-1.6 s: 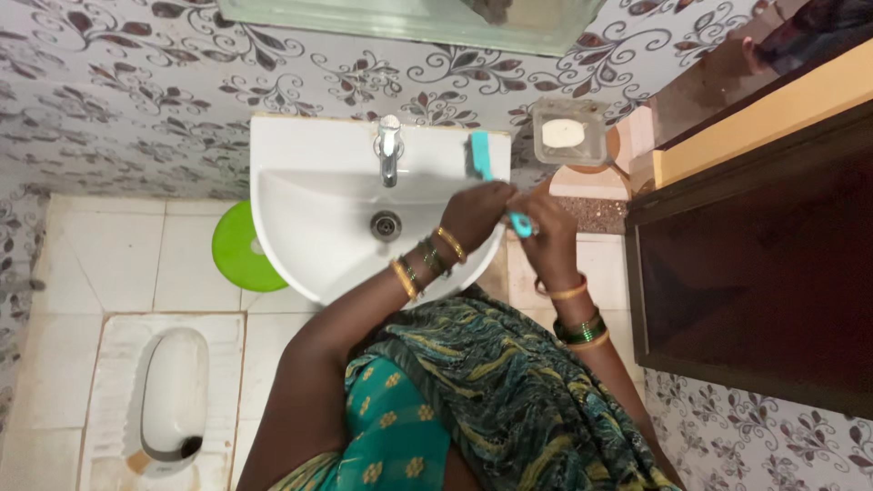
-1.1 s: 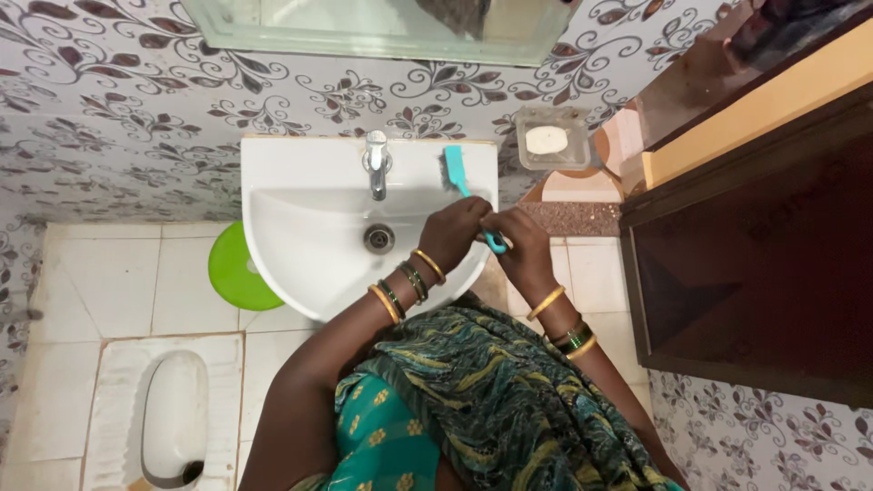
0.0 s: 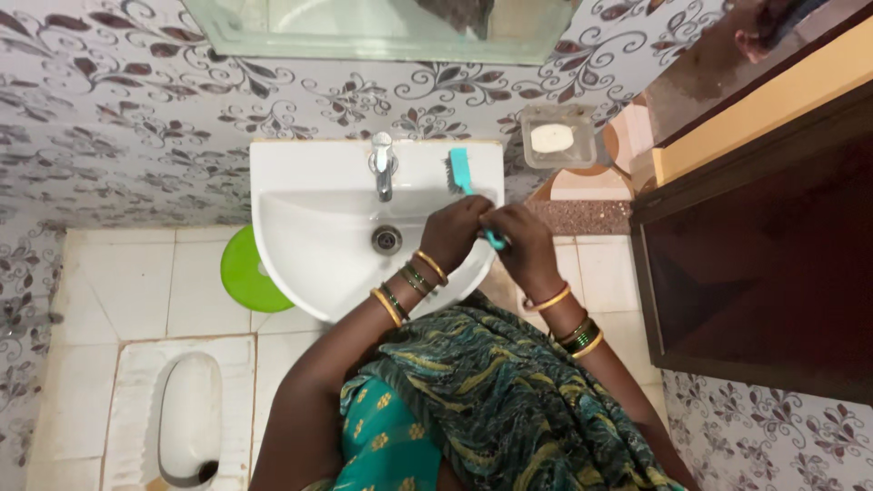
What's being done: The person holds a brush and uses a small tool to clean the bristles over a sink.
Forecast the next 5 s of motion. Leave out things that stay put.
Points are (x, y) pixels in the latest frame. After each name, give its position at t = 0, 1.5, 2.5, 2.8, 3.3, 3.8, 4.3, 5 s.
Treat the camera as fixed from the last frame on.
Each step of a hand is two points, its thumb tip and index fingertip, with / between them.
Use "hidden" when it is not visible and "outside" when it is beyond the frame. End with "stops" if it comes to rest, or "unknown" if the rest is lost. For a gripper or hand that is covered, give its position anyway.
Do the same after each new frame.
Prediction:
turquoise scrub brush: (472, 198) (466, 188) (476, 167) (478, 184) (479, 173) (481, 182) (482, 207) (480, 184)
left hand: (486, 221)/(487, 211) (484, 205)/(484, 199) (490, 190)/(492, 182) (490, 203)/(494, 192) (493, 196)/(496, 188) (496, 203)/(498, 201) (496, 222)/(498, 223) (497, 202)/(497, 202)
right hand: (484, 232)/(486, 218) (480, 219)/(487, 208) (489, 201)/(493, 189) (492, 217)/(492, 205) (494, 206)/(494, 194) (494, 212)/(498, 201) (494, 234)/(493, 226) (493, 212)/(495, 201)

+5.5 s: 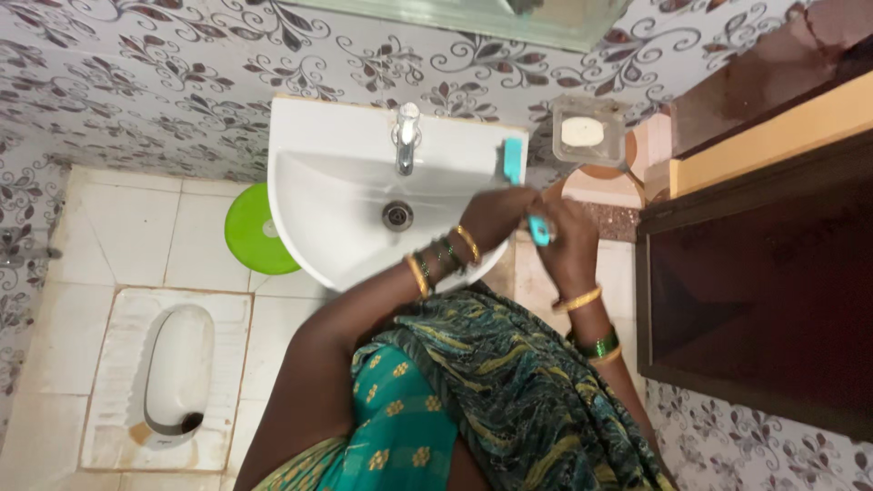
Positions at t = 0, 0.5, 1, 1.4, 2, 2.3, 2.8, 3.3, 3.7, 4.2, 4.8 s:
turquoise scrub brush: (518, 191) (517, 193) (517, 168) (516, 181) (519, 200) (515, 171) (516, 190) (511, 209) (514, 198) (515, 215) (510, 182)
left hand: (524, 209)/(532, 207) (527, 208)/(530, 205) (530, 187)/(532, 183) (529, 197)/(537, 184) (532, 215)/(545, 190) (535, 186)/(535, 181) (536, 204)/(534, 201) (530, 222)/(535, 214) (533, 215)/(534, 204) (532, 232)/(534, 225) (529, 199)/(527, 197)
right hand: (530, 220)/(536, 209) (523, 223)/(525, 213) (526, 198)/(530, 191) (528, 212)/(532, 204) (535, 229)/(537, 220) (531, 201)/(534, 193) (534, 220)/(536, 213) (527, 236)/(530, 230) (528, 225)/(534, 219) (531, 240)/(534, 236) (527, 204)/(538, 204)

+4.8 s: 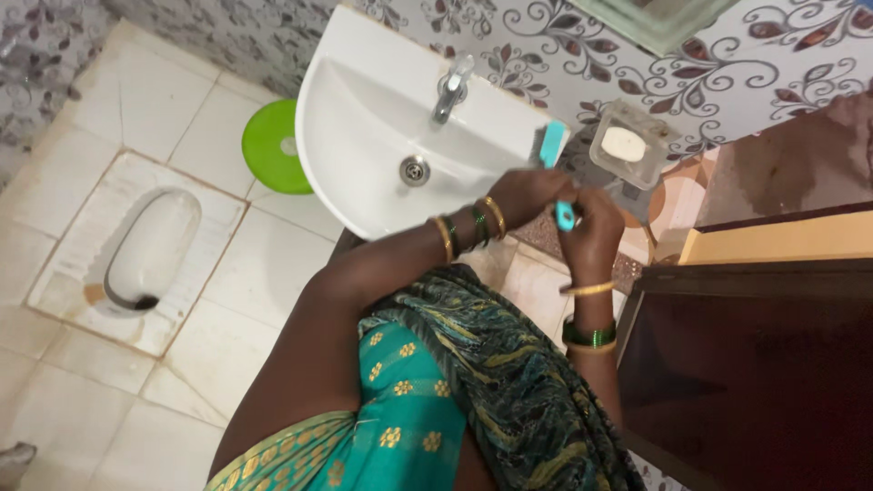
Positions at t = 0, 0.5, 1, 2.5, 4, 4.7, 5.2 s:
turquoise scrub brush: (552, 175) (552, 153) (543, 156) (541, 202) (562, 180) (565, 169) (563, 177)
left hand: (563, 199)/(563, 197) (566, 179)/(567, 173) (558, 174)/(560, 170) (541, 225)/(556, 215) (567, 213)/(567, 206) (569, 195)/(579, 188) (565, 203)/(575, 197)
right hand: (561, 201)/(573, 205) (560, 185)/(572, 181) (552, 184)/(568, 187) (546, 224)/(557, 213) (563, 213)/(576, 204) (567, 206)/(578, 199) (566, 215)/(579, 207)

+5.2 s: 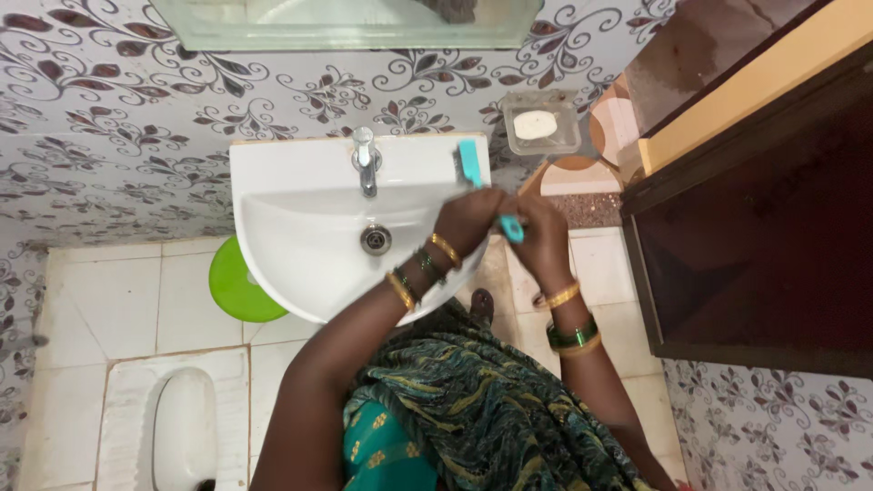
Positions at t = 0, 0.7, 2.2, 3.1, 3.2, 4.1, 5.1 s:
turquoise scrub brush: (482, 191) (484, 181) (475, 171) (485, 198) (486, 197) (489, 200) (496, 199)
left hand: (497, 207)/(502, 198) (497, 197)/(501, 184) (492, 187)/(494, 181) outside outside outside/(610, 437) outside/(606, 456)
right hand: (500, 222)/(505, 212) (498, 212)/(503, 204) (490, 196)/(495, 192) (496, 227)/(503, 217) (497, 226)/(504, 217) (499, 224)/(506, 218) (498, 218)/(506, 211)

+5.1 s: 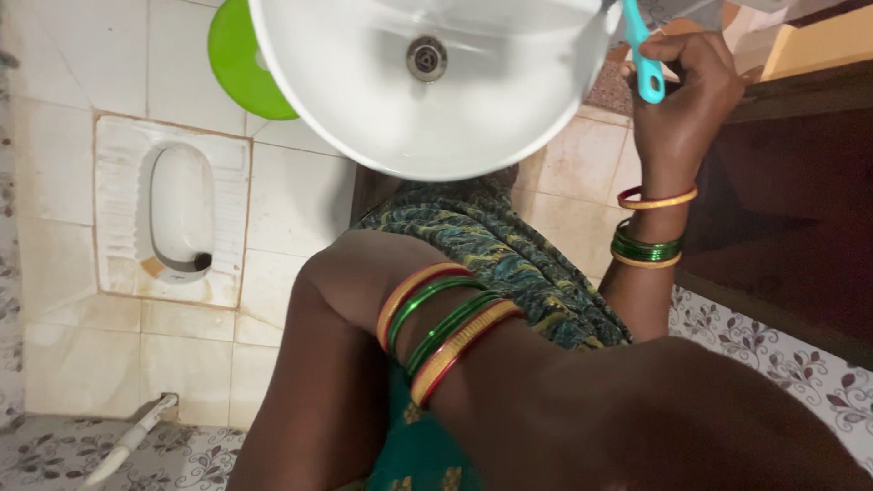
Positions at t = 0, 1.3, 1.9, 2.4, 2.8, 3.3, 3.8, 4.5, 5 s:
turquoise scrub brush: (637, 27) (644, 40) (642, 37) (653, 48) (646, 56) (665, 6) outside (631, 4) outside
left hand: outside outside/(751, 477) outside/(728, 476) outside/(713, 474) outside (697, 75)/(725, 23) (655, 31)/(678, 6) (641, 53)/(659, 38) (644, 23)/(655, 11)
right hand: (622, 61)/(645, 53) (626, 55)/(653, 45) (631, 57)/(651, 49) (640, 65)/(660, 55) (634, 58)/(654, 56) (650, 59)/(667, 54) (645, 37)/(666, 29) (630, 46)/(656, 45) (625, 37)/(655, 29)

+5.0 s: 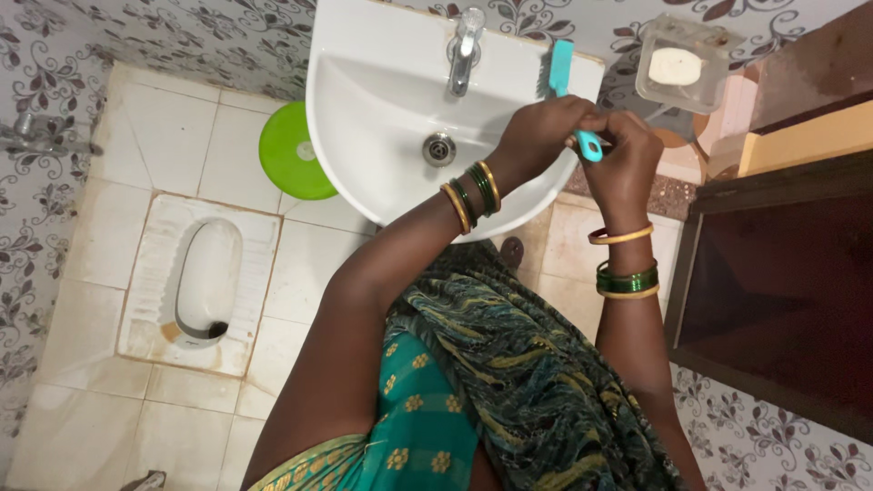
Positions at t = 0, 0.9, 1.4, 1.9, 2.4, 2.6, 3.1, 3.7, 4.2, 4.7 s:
turquoise scrub brush: (565, 101) (558, 104) (538, 119) (527, 90) (513, 87) (511, 125) (506, 103) (506, 109) (510, 131) (512, 116)
left hand: (584, 131)/(592, 123) (575, 126)/(581, 122) (551, 153)/(560, 133) (539, 123)/(551, 113) (524, 123)/(535, 106) (525, 158)/(529, 135) (521, 134)/(528, 129) (526, 129)/(532, 112) (525, 152)/(533, 141) (524, 153)/(530, 134)
right hand: (569, 140)/(588, 134) (568, 139)/(584, 133) (545, 149)/(555, 140) (533, 128)/(542, 119) (517, 124)/(527, 112) (511, 155)/(521, 142) (510, 135)/(521, 128) (513, 136)/(526, 127) (515, 162)/(528, 152) (518, 146)/(533, 138)

